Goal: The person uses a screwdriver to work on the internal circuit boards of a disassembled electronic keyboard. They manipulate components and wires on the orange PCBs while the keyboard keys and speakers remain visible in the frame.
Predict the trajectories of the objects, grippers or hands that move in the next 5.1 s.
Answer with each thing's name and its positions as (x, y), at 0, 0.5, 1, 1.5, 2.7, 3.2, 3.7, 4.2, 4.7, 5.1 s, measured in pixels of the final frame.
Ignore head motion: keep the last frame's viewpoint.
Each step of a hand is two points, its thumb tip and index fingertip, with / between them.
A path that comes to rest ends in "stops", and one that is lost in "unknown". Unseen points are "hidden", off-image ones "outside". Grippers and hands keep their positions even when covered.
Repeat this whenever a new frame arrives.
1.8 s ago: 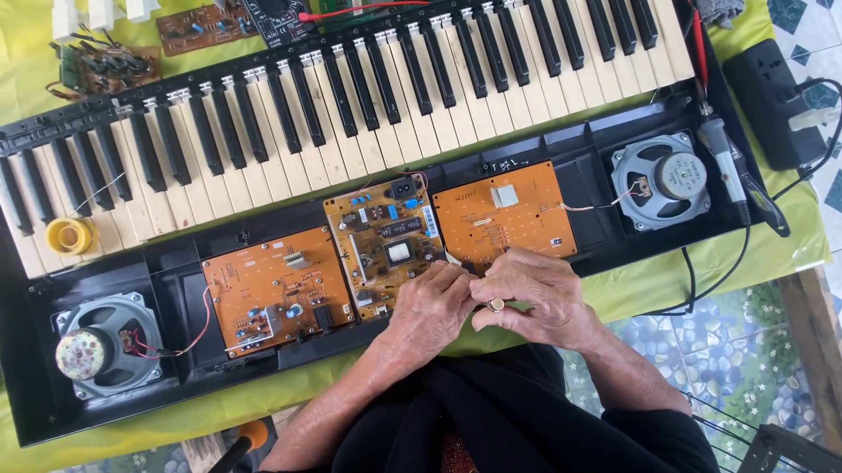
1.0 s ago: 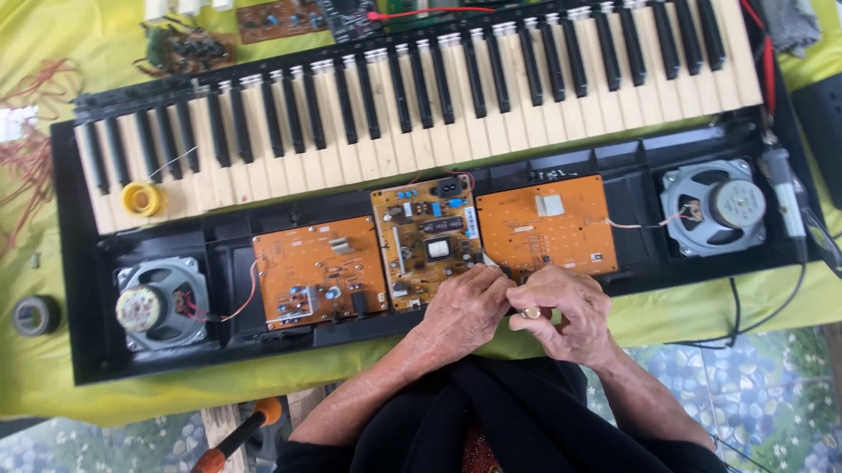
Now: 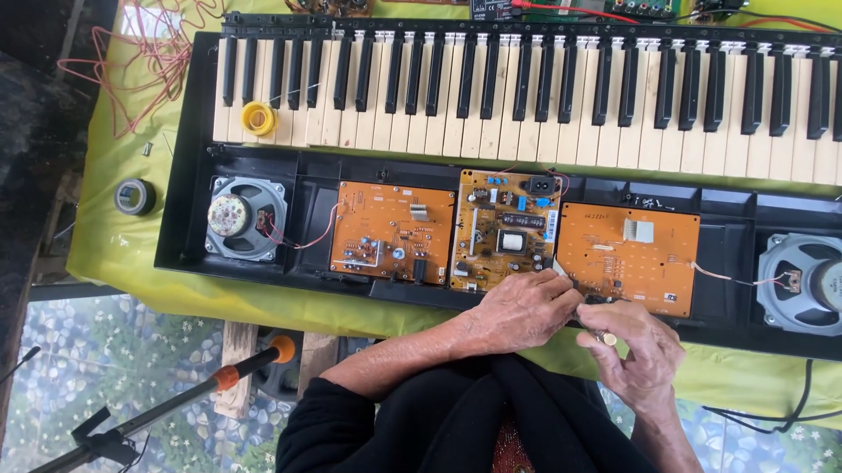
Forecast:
clear-handled screwdriver with brass cap: (599, 332) (672, 327) (508, 207) (495, 199) (477, 204) (492, 204) (488, 206) (479, 221) stops
left hand: (574, 308)/(567, 304) (576, 314)/(569, 301) (580, 313)/(572, 305) (581, 316)/(574, 307) (496, 260)/(503, 244) (424, 206)/(427, 206) (434, 213)/(432, 209) (433, 209)/(437, 204) (424, 204)/(433, 200) (421, 205)/(431, 201)
right hand: (578, 340)/(592, 315) (721, 379)/(735, 344) (511, 217)/(510, 204) (485, 203)/(482, 191) (490, 205)/(489, 199) (499, 203)/(498, 197) (496, 207)/(494, 202) (481, 226)/(476, 214) (478, 226)/(487, 218) (482, 224)/(487, 219)

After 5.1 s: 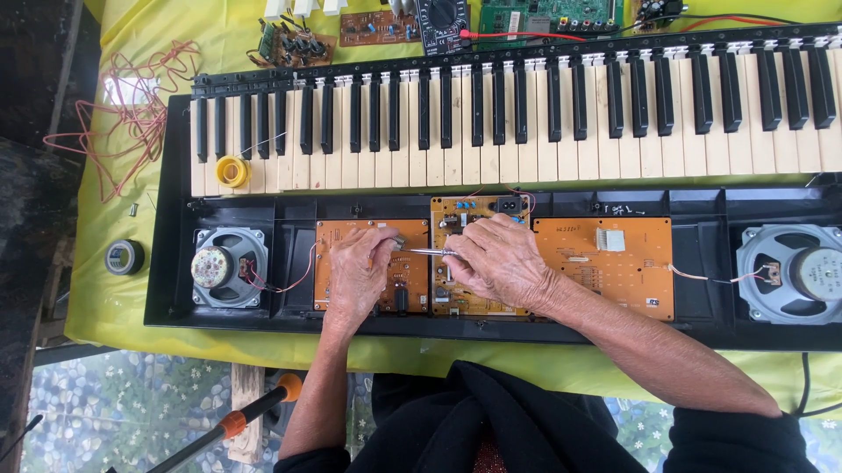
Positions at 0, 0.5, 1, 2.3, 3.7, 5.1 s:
clear-handled screwdriver with brass cap: (451, 252) (453, 250) (446, 252) (444, 253) (424, 249) (482, 220)
left hand: (391, 239)/(399, 234) (388, 240)/(399, 238) (394, 250)/(399, 238) (401, 248)/(405, 240) stops
right hand: (449, 252)/(453, 247) (452, 255)/(457, 248) (442, 256)/(444, 246) (430, 255)/(442, 253) (415, 247)/(423, 248) (496, 229)/(490, 219)

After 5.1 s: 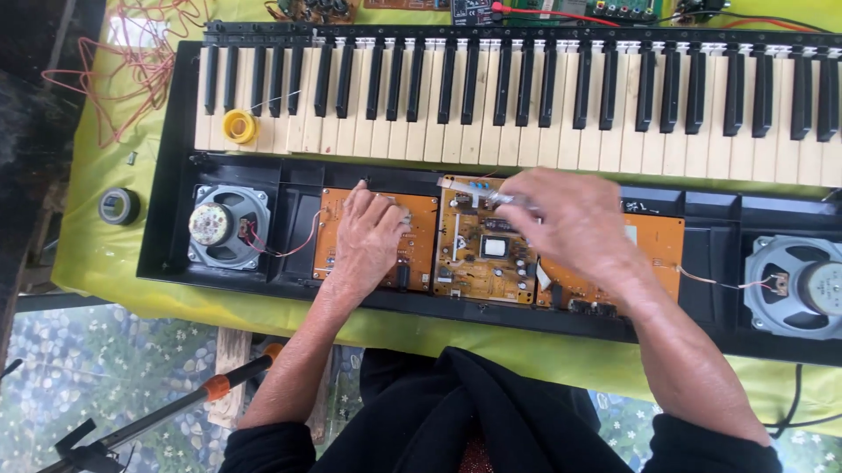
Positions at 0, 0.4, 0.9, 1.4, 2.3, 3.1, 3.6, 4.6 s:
clear-handled screwdriver with brass cap: (497, 197) (631, 231) (682, 317) (735, 301) (681, 225) (673, 231) (697, 263) (694, 287)
left hand: (412, 223)/(404, 212) (414, 225)/(410, 215) (508, 266)/(508, 246) (556, 297)/(565, 280) (567, 257)/(566, 251) (577, 264)/(583, 257) (629, 246)/(641, 253) (595, 262)/(612, 272)
right hand: (511, 208)/(506, 197) (642, 246)/(651, 228) (674, 322)/(693, 320) (732, 288)/(731, 285) (627, 203)/(643, 203) (628, 211)/(647, 214) (640, 236)/(657, 248) (632, 265)/(627, 252)

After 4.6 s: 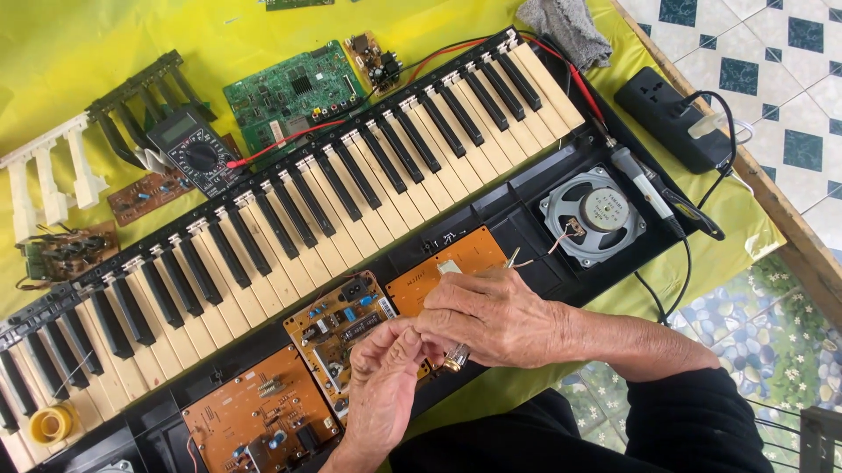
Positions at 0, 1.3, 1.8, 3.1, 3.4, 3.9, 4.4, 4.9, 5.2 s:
clear-handled screwdriver with brass cap: (482, 313) (492, 286) (490, 289) (510, 291) (525, 290) (544, 297) (542, 302) (546, 299) (541, 304)
left hand: (412, 336)/(432, 332) (452, 379)/(451, 381) (448, 383)/(447, 385) (425, 394)/(448, 386) (424, 394)/(448, 386) (433, 392)/(448, 383) (444, 397)/(449, 383) (463, 414)/(452, 383) (451, 403)/(451, 384)
right hand: (431, 328)/(420, 319) (486, 280)/(484, 283) (478, 294)/(475, 285) (481, 309)/(471, 309) (488, 314)/(486, 308) (512, 308)/(514, 310) stops

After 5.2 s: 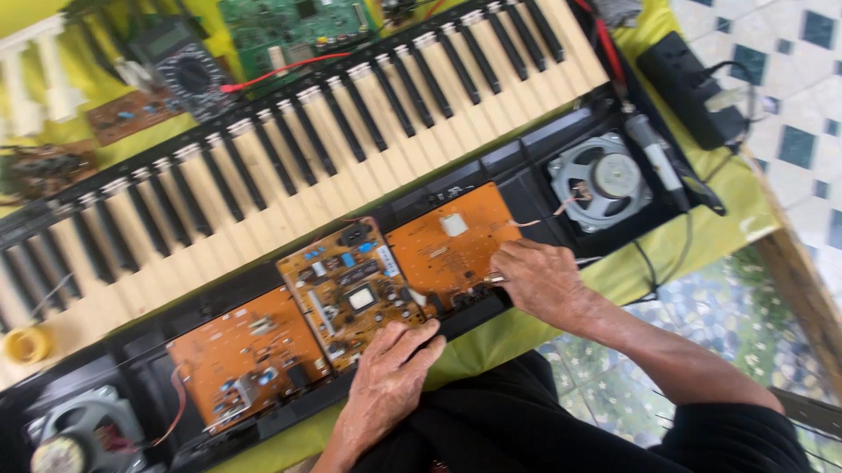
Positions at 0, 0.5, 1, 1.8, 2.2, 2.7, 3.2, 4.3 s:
clear-handled screwdriver with brass cap: (533, 271) (531, 275) (537, 257) (538, 238) (527, 261) (523, 269) (539, 268) (532, 289)
left hand: (438, 357)/(439, 339) (427, 350)/(437, 343) (431, 346)/(443, 338) (444, 334)/(454, 326) (432, 347)/(437, 342) (423, 350)/(441, 338) (425, 348)/(443, 339) (497, 320)/(498, 269)
right hand: (503, 273)/(506, 274) (505, 274)/(513, 274) (514, 270)/(528, 266) (528, 248)/(537, 247) (506, 268)/(521, 261) (500, 271)/(509, 271) (507, 272)/(513, 267) (508, 298)/(505, 286)

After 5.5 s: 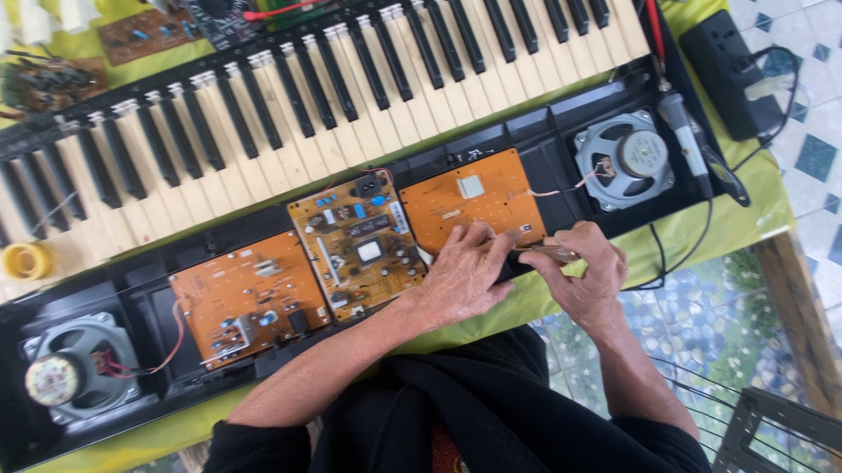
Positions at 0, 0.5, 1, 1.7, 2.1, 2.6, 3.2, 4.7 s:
clear-handled screwdriver with brass cap: (542, 251) (555, 248) (558, 247) (565, 242) (586, 226) (581, 230) (574, 237) (540, 255)
left hand: (509, 290)/(514, 249) (516, 287)/(517, 247) (522, 275)/(526, 241) (527, 270)/(534, 235) (535, 265)/(543, 233) (537, 259)/(545, 232) (535, 265)/(540, 235) (531, 263)/(519, 257)
right hand: (523, 252)/(552, 236) (542, 248)/(569, 233) (542, 249)/(563, 235) (554, 243)/(572, 227) (586, 242)/(585, 207) unknown

